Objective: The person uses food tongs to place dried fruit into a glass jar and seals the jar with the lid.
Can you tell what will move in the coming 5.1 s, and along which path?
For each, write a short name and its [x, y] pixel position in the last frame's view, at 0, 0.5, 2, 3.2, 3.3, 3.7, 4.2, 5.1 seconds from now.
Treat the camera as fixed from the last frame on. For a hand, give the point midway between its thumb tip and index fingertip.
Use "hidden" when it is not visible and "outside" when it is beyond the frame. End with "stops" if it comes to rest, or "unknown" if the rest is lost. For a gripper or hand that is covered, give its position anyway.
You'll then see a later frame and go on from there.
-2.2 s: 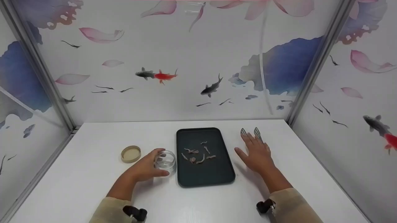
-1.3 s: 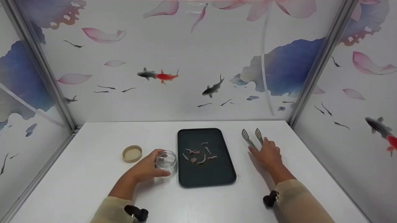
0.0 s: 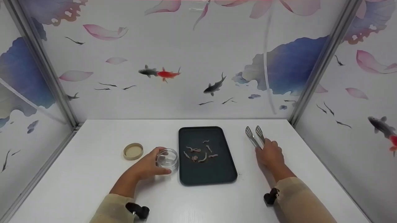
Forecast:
metal food tongs: [257, 138] [247, 138] [228, 160] [217, 152] [213, 151] [198, 152] [187, 154] [188, 153]
short knobby dried fruit strip: [213, 155] [213, 155] hidden [197, 146] [193, 145] [177, 146] [168, 151] hidden
right hand: [264, 143] [254, 143] [237, 164] [225, 158] [221, 157] [207, 157] [197, 160] [198, 157]

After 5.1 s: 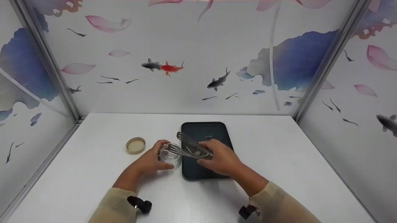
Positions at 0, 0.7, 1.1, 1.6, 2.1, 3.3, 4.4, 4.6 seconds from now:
metal food tongs: [190, 149] [212, 136] [219, 135] [220, 138] [222, 137] [210, 134] [186, 144] [185, 145]
small dried fruit strip: [209, 137] hidden hidden hidden [213, 133] [197, 128] [171, 139] [170, 140]
right hand: [201, 153] [221, 141] [227, 140] [229, 142] [230, 143] [218, 141] [196, 150] [195, 151]

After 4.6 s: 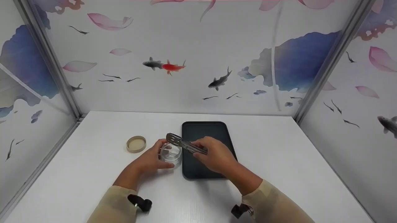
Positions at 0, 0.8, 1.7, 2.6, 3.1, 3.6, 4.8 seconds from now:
metal food tongs: [186, 144] [187, 144] [210, 139] [222, 141] [223, 144] [224, 144] [212, 146]
straight dried fruit strip: hidden hidden hidden hidden hidden [214, 139] [199, 138]
right hand: [195, 150] [196, 148] [219, 144] [231, 147] [232, 150] [232, 151] [221, 152]

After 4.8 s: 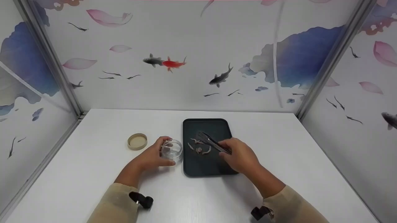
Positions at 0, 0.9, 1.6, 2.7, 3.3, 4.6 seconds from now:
metal food tongs: [213, 143] [195, 146] [187, 147] [200, 143] [216, 147] [222, 152]
straight dried fruit strip: [200, 136] [178, 140] [172, 141] hidden hidden hidden
right hand: [222, 150] [204, 153] [196, 152] [209, 148] [225, 152] [230, 158]

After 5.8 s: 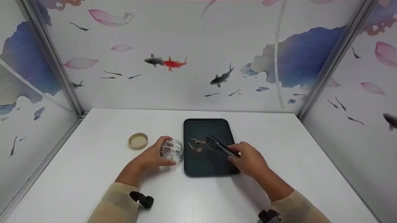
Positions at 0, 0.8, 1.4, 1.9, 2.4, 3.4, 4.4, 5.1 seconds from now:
metal food tongs: [223, 147] [211, 143] [196, 142] [188, 142] [185, 144] [188, 143] [212, 138] [217, 143]
curved dried fruit strip: [210, 141] [196, 136] [181, 136] [174, 137] [170, 139] hidden hidden hidden
right hand: [231, 153] [219, 150] [205, 149] [198, 149] [194, 150] [197, 148] [222, 143] [225, 148]

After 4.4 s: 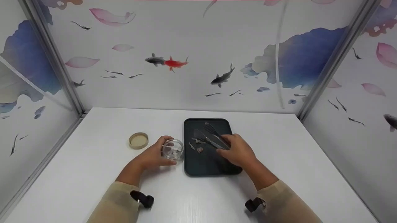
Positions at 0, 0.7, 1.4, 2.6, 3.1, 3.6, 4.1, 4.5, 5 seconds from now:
metal food tongs: [213, 138] [217, 143] [217, 144] [215, 141] [210, 141] [202, 142] [193, 146] stops
thick dried fruit strip: [202, 142] [202, 140] [202, 138] [200, 133] [193, 132] [181, 133] [173, 138] [172, 139] hidden
right hand: [222, 143] [226, 148] [227, 151] [224, 147] [219, 147] [210, 149] [203, 153] stops

